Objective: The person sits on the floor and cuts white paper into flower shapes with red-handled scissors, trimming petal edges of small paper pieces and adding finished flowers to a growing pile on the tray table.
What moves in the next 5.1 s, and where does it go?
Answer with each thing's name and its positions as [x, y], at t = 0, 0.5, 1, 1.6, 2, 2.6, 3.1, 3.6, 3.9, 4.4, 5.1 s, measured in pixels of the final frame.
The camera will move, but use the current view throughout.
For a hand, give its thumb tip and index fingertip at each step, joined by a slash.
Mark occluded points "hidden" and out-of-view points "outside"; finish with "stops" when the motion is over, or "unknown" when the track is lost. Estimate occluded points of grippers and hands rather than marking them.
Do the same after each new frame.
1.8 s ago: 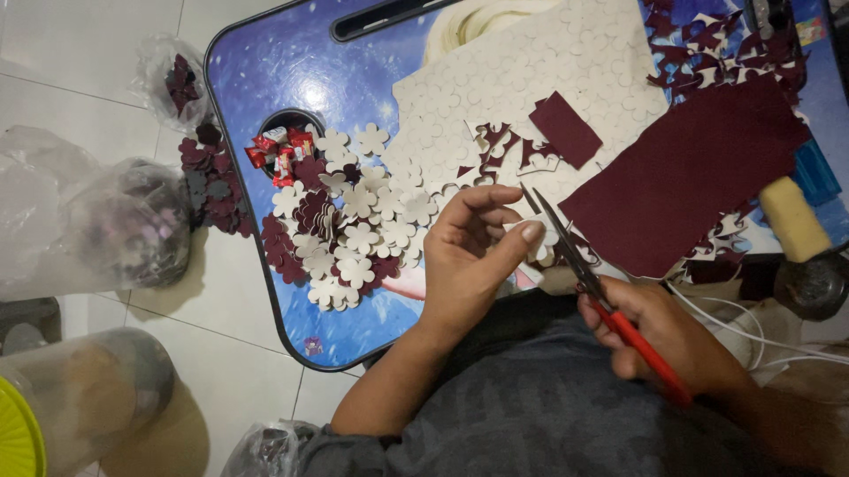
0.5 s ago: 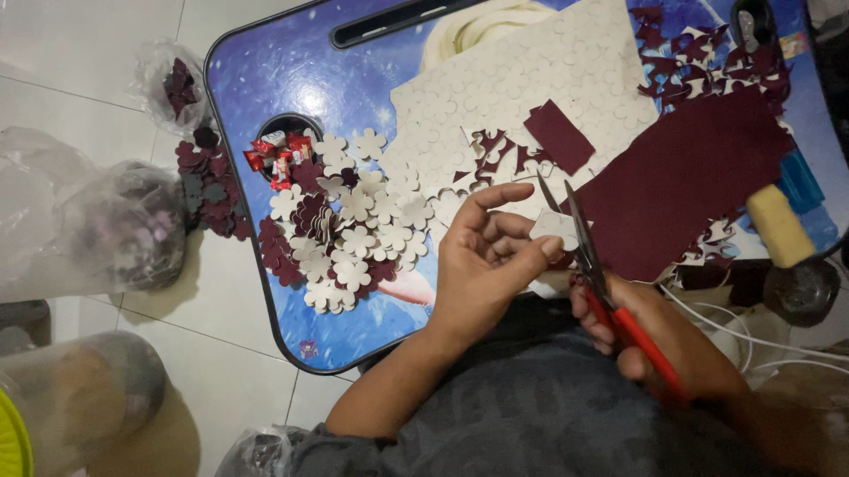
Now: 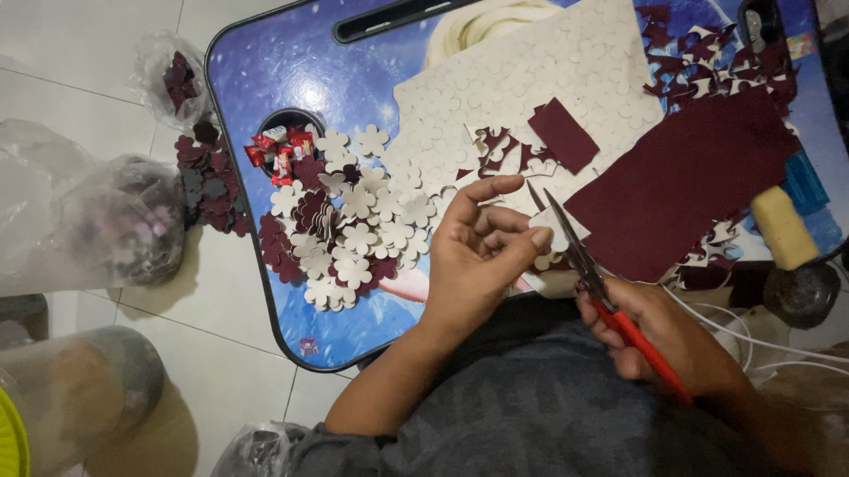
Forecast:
red-handled scissors: [598, 294] [595, 295] [598, 287] [602, 284] [599, 283] [616, 294] [611, 292] [603, 291] stops
small white paper flower: [554, 231] [541, 237] [556, 231] [574, 232] [569, 234] [592, 255] [579, 255] [561, 248] [552, 244] [537, 234] [538, 226]
left hand: [541, 238]/[519, 183] [532, 233]/[511, 181] [558, 246]/[543, 204] [562, 244]/[558, 235] [560, 238]/[553, 219] [583, 265]/[580, 237] [569, 259]/[571, 235] [552, 244]/[550, 216] [546, 239]/[529, 193] [532, 227]/[517, 187] [534, 232]/[534, 210]
right hand: [607, 360]/[583, 314] [616, 363]/[598, 330] [611, 351]/[579, 316] [626, 349]/[585, 312] [593, 346]/[587, 311] [653, 354]/[576, 281] [650, 353]/[583, 310] [589, 329]/[591, 313] [620, 351]/[591, 324] [609, 352]/[592, 325] [612, 353]/[579, 308]

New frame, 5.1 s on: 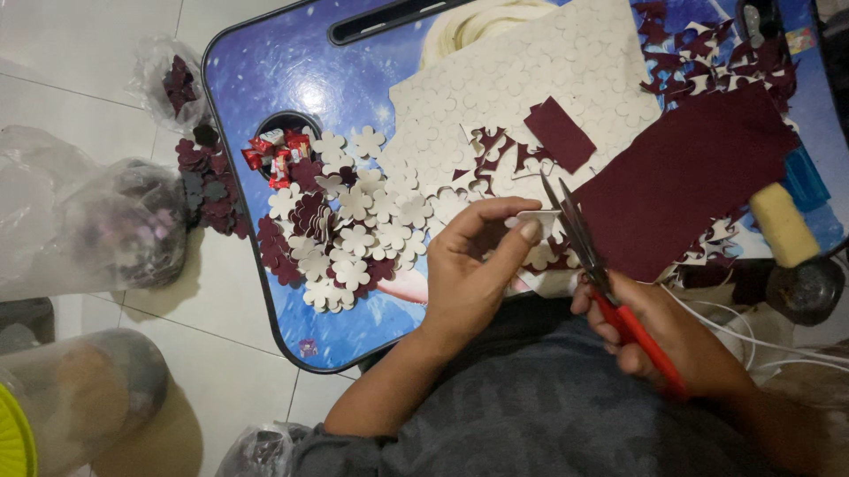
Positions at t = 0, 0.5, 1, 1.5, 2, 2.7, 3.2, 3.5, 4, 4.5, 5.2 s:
small white paper flower: [537, 225] [548, 226] [547, 226] [541, 225] [535, 233] [550, 233] [566, 237] [567, 238] [573, 247] [572, 258] [553, 255]
left hand: [533, 231]/[533, 209] [544, 235]/[536, 208] [544, 237]/[536, 208] [539, 237]/[527, 202] [529, 231]/[516, 205] [545, 244]/[535, 211] [554, 241]/[556, 236] [558, 243]/[557, 240] [566, 249]/[557, 225] [567, 262]/[562, 233] [542, 252]/[542, 231]
right hand: [612, 352]/[580, 306] [608, 363]/[572, 302] [593, 354]/[573, 305] [616, 356]/[585, 317] [607, 363]/[600, 329] [603, 355]/[579, 307] [618, 345]/[585, 314] [592, 344]/[584, 314] [588, 359]/[582, 306] [627, 356]/[586, 310] [619, 351]/[590, 319]

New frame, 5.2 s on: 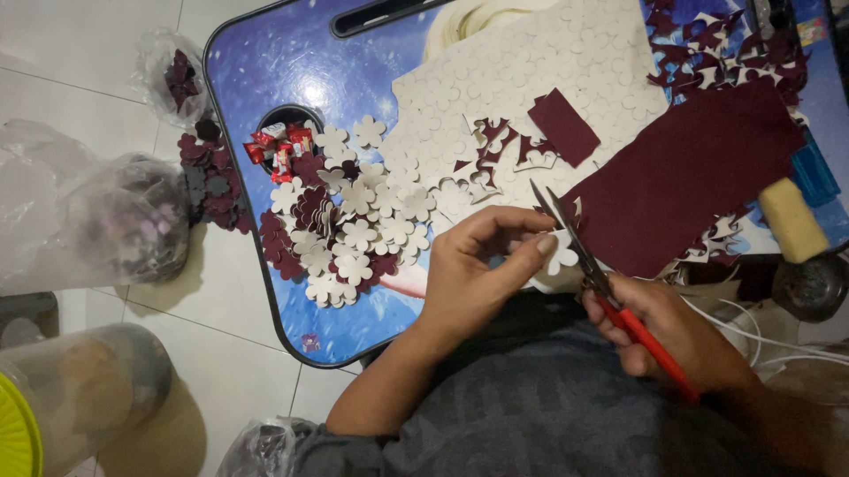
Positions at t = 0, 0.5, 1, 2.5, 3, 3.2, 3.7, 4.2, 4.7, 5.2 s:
small white paper flower: [557, 250] [544, 244] [543, 217] [537, 227] [534, 225] [532, 225] [564, 234] [572, 240] [572, 246] [577, 247]
left hand: [546, 247]/[546, 227] [532, 233]/[520, 203] [545, 229]/[519, 180] [532, 233]/[506, 180] [526, 228]/[502, 181] [527, 227]/[505, 184] [557, 243]/[535, 188] [560, 238]/[555, 222] [565, 247]/[559, 230] [572, 250]/[564, 233]
right hand: [624, 347]/[594, 315] [628, 358]/[612, 329] [608, 349]/[593, 308] [617, 356]/[606, 324] [611, 360]/[609, 326] [606, 360]/[609, 326] [638, 339]/[581, 303] [621, 365]/[587, 305] [627, 363]/[584, 306] [623, 350]/[584, 312]

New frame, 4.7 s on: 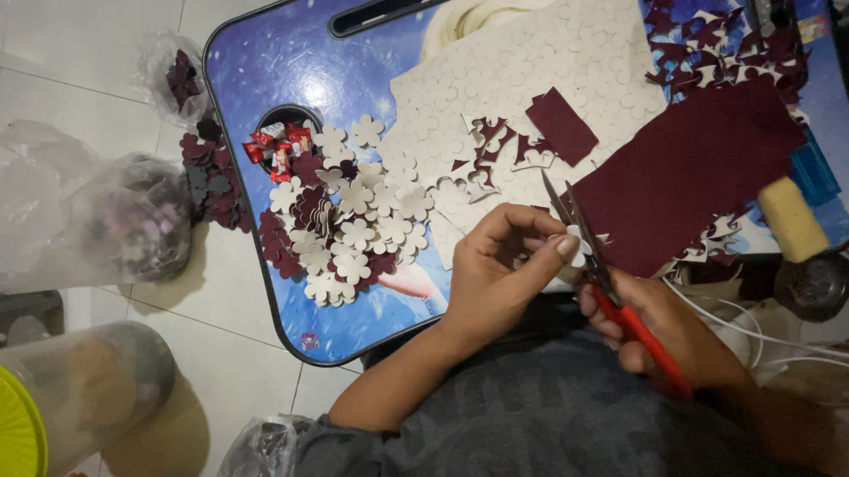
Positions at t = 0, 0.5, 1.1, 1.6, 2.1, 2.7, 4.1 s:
small white paper flower: [572, 245] [577, 246] [569, 244] [566, 245] [561, 244] [556, 243] [559, 259]
left hand: [564, 246]/[559, 229] [572, 249]/[563, 232] [567, 249]/[559, 220] [563, 248]/[558, 222] [559, 245]/[554, 221] [552, 243]/[545, 217] [554, 255]/[523, 179]
right hand: [627, 362]/[584, 305] [623, 349]/[585, 312] [615, 351]/[594, 314] [596, 352]/[596, 314] [613, 350]/[598, 314] [614, 351]/[604, 316] [623, 362]/[583, 298]

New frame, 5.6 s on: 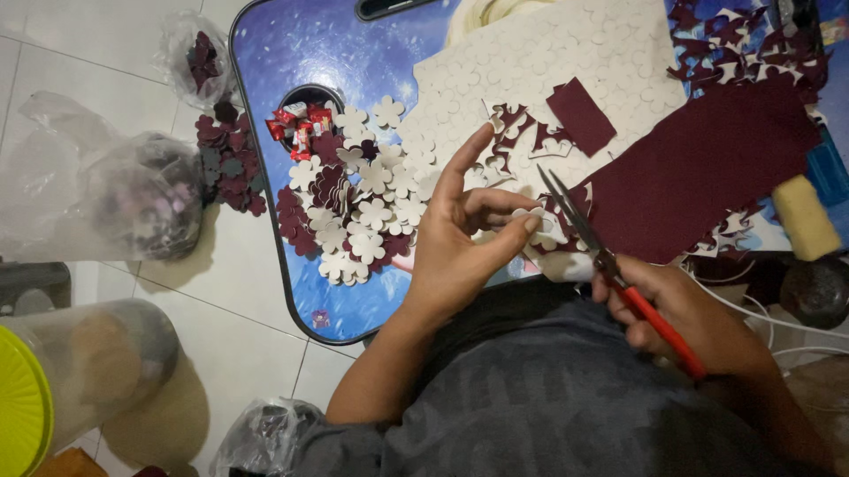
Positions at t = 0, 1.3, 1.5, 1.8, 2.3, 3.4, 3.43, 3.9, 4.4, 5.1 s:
red-handled scissors: [613, 273] [605, 279] [602, 280] [603, 281] [604, 282] [603, 283] [603, 283] [601, 279] [630, 243] [647, 239]
small white paper flower: [533, 223] [547, 232] [546, 233] [545, 232] [544, 233] [541, 235] [541, 234] [531, 229] [501, 167] hidden
left hand: [535, 221]/[487, 131] [554, 234]/[526, 181] [551, 234]/[524, 181] [551, 235]/[527, 180] [551, 233]/[526, 180] [548, 234]/[525, 179] [548, 234]/[524, 179] [536, 232]/[513, 176] [458, 166]/[463, 135] [515, 167]/[502, 121]
right hand: [625, 329]/[607, 301] [595, 350]/[587, 304] [617, 346]/[591, 307] [620, 347]/[591, 308] [621, 347]/[596, 309] [611, 347]/[602, 310] [612, 347]/[602, 310] [599, 344]/[598, 303] [662, 278]/[617, 284] [674, 296]/[618, 273]

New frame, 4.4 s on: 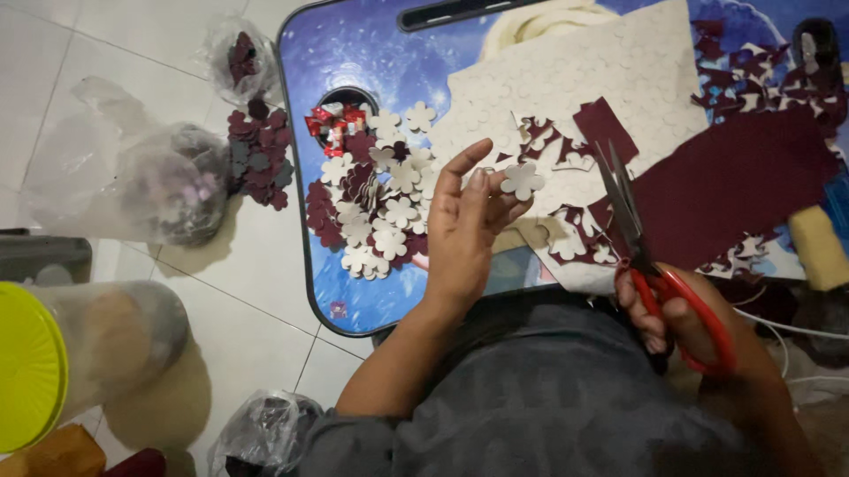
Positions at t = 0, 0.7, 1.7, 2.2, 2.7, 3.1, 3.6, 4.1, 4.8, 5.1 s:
red-handled scissors: [643, 264] [661, 262] [686, 326] [651, 280] [635, 270] [635, 273] [630, 262] [633, 264] stops
small maroon and white paper rectangle: [605, 133] [605, 133] [611, 149] [609, 155] [592, 192] [612, 167] [629, 176] [637, 176] [637, 179] [632, 181]
left hand: [481, 177]/[486, 148] [536, 181]/[527, 136] [584, 153]/[605, 125] [568, 172]/[577, 141] [568, 192]/[554, 154] [575, 199]/[553, 179] [600, 215]/[577, 183] [605, 214]/[582, 184] [606, 219]/[579, 183] [602, 220]/[576, 175]
right hand: [675, 299]/[627, 305] [685, 319]/[628, 294] [741, 376]/[644, 314] [689, 335]/[600, 284] [659, 329]/[583, 278] [658, 344]/[587, 275] [656, 328]/[582, 272] [651, 329]/[581, 273] [660, 341]/[584, 279] [661, 336]/[594, 298]

